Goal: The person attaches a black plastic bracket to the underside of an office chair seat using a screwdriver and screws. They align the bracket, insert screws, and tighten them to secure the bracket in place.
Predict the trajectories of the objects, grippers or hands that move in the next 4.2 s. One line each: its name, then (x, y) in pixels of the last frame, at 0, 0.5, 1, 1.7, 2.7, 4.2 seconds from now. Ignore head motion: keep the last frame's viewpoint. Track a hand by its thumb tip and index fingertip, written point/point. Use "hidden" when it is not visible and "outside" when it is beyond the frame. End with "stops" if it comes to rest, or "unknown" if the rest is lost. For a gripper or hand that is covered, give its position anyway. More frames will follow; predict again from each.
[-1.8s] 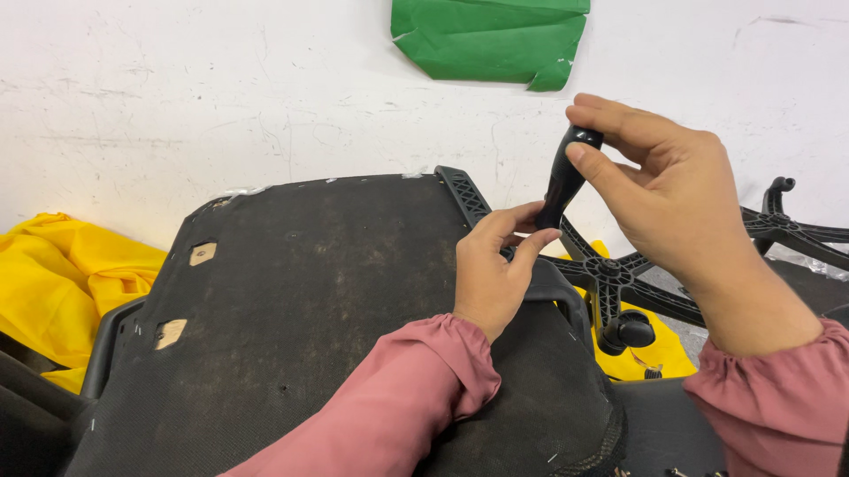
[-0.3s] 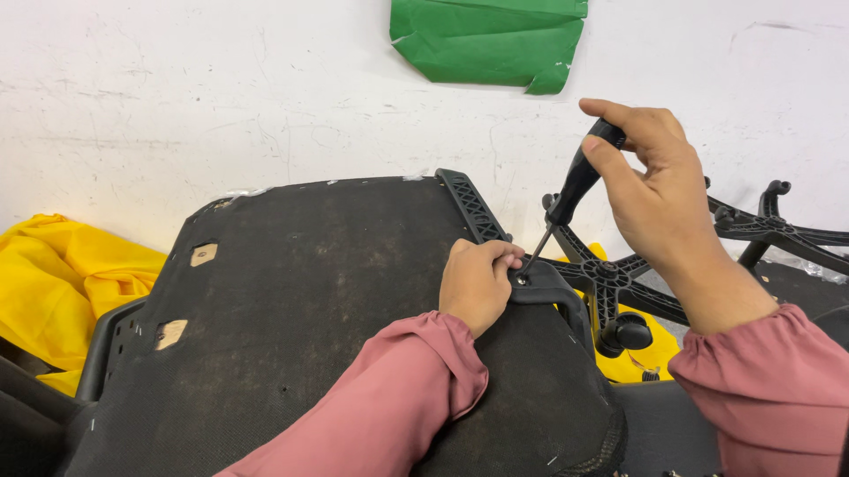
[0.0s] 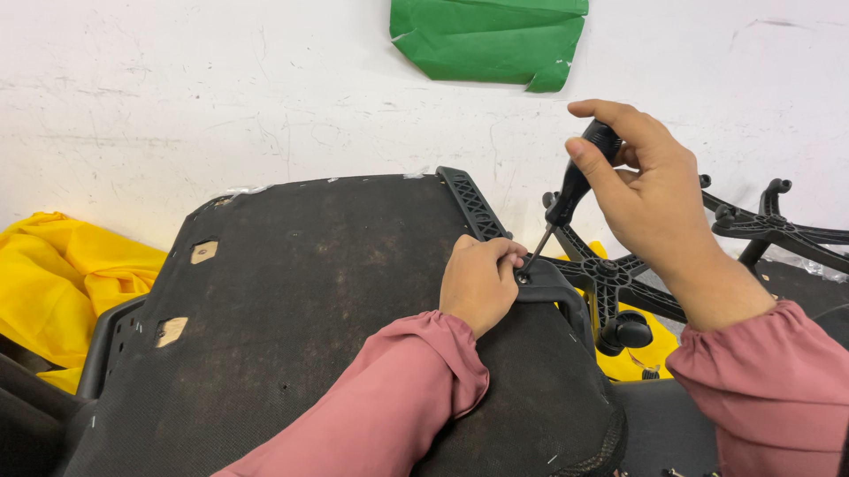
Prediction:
black-handled screwdriver: (570, 195) (562, 203) (570, 201) (565, 199) (667, 203) (635, 308)
small metal screw: (523, 278) (527, 277) (527, 276) (526, 275) hidden (555, 264)
left hand: (511, 255)/(525, 254) (518, 265)/(530, 249) (517, 266)/(530, 264) (512, 273)/(519, 272) (526, 272)/(509, 265) (547, 255)/(558, 266)
right hand: (580, 149)/(579, 113) (558, 166)/(552, 153) (581, 141)/(577, 133) (572, 141)/(568, 116) (708, 166)/(708, 161) (565, 274)/(564, 267)

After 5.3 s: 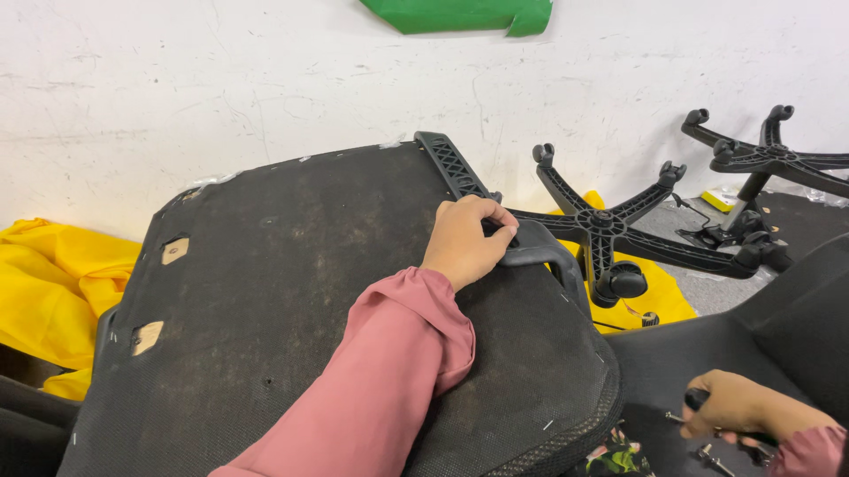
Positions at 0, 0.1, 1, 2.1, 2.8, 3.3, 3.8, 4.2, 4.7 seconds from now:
black-handled screwdriver: (743, 431) (713, 420) (649, 380) (660, 405) (679, 314) (558, 230) (555, 236) stops
small metal screw: hidden hidden hidden hidden (627, 284) (509, 237) stops
left hand: (512, 234)/(511, 230) (511, 235)/(512, 230) (502, 226)/(505, 223) (499, 228)/(504, 222) (467, 231)/(488, 227) stops
right hand: (686, 436)/(690, 419) (658, 427)/(658, 411) (636, 405)/(636, 392) (636, 410)/(634, 402) (625, 278)/(628, 274) (516, 238)/(521, 224) (516, 242)/(518, 229) (513, 242)/(517, 230) (520, 245)/(517, 234)

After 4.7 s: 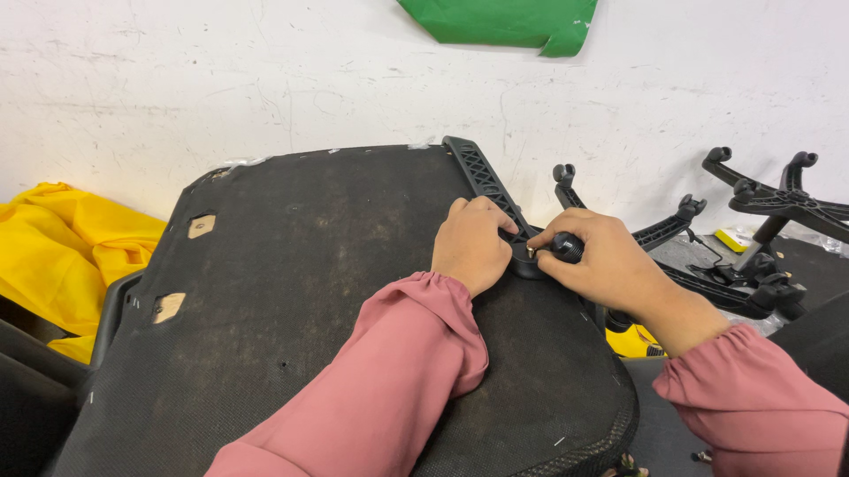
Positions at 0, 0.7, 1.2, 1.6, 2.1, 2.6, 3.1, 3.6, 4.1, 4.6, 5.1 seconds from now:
black-handled screwdriver: (574, 254) (624, 247) (617, 233) (618, 215) (642, 179) (574, 245) (613, 274) (617, 267) (601, 247) (577, 246) (614, 244)
small metal screw: (531, 250) hidden hidden (539, 257) (532, 252) (532, 254) (532, 250) (535, 228) (528, 236) (524, 248) (539, 232)
left hand: (495, 242)/(511, 235) (532, 255)/(529, 255) (536, 256)/(527, 254) (524, 259)/(522, 259) (521, 249)/(526, 249) (523, 273)/(525, 229) (532, 272)/(513, 237) (523, 265)/(507, 231) (527, 266)/(510, 229) (525, 273)/(508, 237) (525, 275)/(508, 238)
right hand: (544, 259)/(542, 248) (600, 185)/(592, 178) (611, 172)/(605, 149) (630, 162)/(635, 127) (639, 128)/(656, 91) (534, 265)/(540, 251) (540, 243)/(540, 251) (552, 221)/(546, 225) (543, 238)/(541, 236) (536, 254)/(534, 249) (561, 233)/(552, 228)

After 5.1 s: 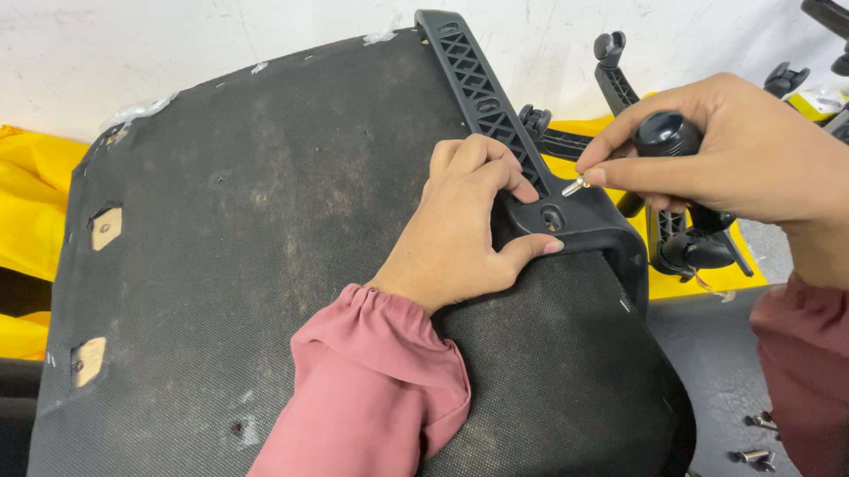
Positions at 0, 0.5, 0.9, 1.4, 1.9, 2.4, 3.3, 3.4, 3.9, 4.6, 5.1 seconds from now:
black-handled screwdriver: (700, 196) (675, 218) (658, 208) (637, 192) (637, 190) (617, 185) (685, 177) (697, 164) (684, 59) (735, 52) (712, 87)
small metal screw: (574, 187) (556, 214) (552, 218) (549, 218) (551, 220) (547, 221) (545, 217) (545, 217) hidden hidden hidden
left hand: (551, 257)/(524, 200) (553, 257)/(526, 201) (552, 258)/(523, 203) (552, 256)/(525, 201) (551, 256)/(524, 201) (550, 255)/(522, 202) (547, 256)/(533, 201) (546, 255)/(535, 204) (548, 229)/(533, 212) (544, 230)/(541, 207) (542, 221)/(542, 203)
right hand: (609, 181)/(595, 170) (573, 206)/(570, 199) (566, 211)/(565, 207) (560, 215)/(561, 205) (561, 214)/(562, 211) (555, 223)/(560, 212) (576, 173)/(599, 147) (598, 133)/(621, 101) (676, 5)/outside outside unknown

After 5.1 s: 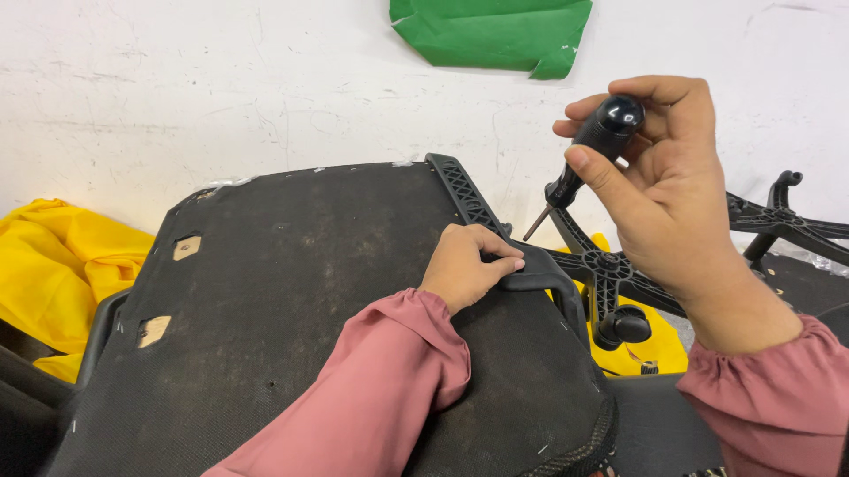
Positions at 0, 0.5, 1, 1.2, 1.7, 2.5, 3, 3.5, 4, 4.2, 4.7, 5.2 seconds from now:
black-handled screwdriver: (581, 167) (591, 159) (599, 162) (598, 162) (588, 167) (581, 178) (592, 180) (586, 175) (593, 171) (593, 169) (583, 164) (580, 186)
right hand: (579, 158)/(620, 94) (595, 146)/(640, 80) (612, 138)/(657, 78) (608, 143)/(653, 82) (597, 148)/(637, 88) (590, 156)/(626, 98) (602, 157)/(644, 98) (590, 160)/(641, 87) (592, 153)/(622, 88) (589, 152)/(617, 85) (588, 143)/(614, 74) (580, 167)/(594, 109)

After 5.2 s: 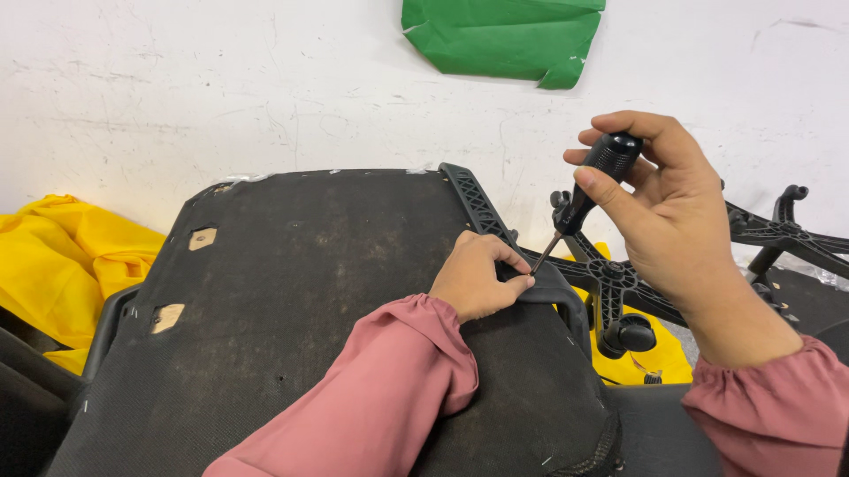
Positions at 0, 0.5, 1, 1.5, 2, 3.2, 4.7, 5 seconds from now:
right hand: (586, 180)/(600, 125) (585, 184)/(603, 130) (588, 183)/(609, 130) (588, 185)/(610, 136) (591, 179)/(614, 132) (594, 185)/(613, 134) (602, 185)/(626, 136) (600, 187)/(623, 139)

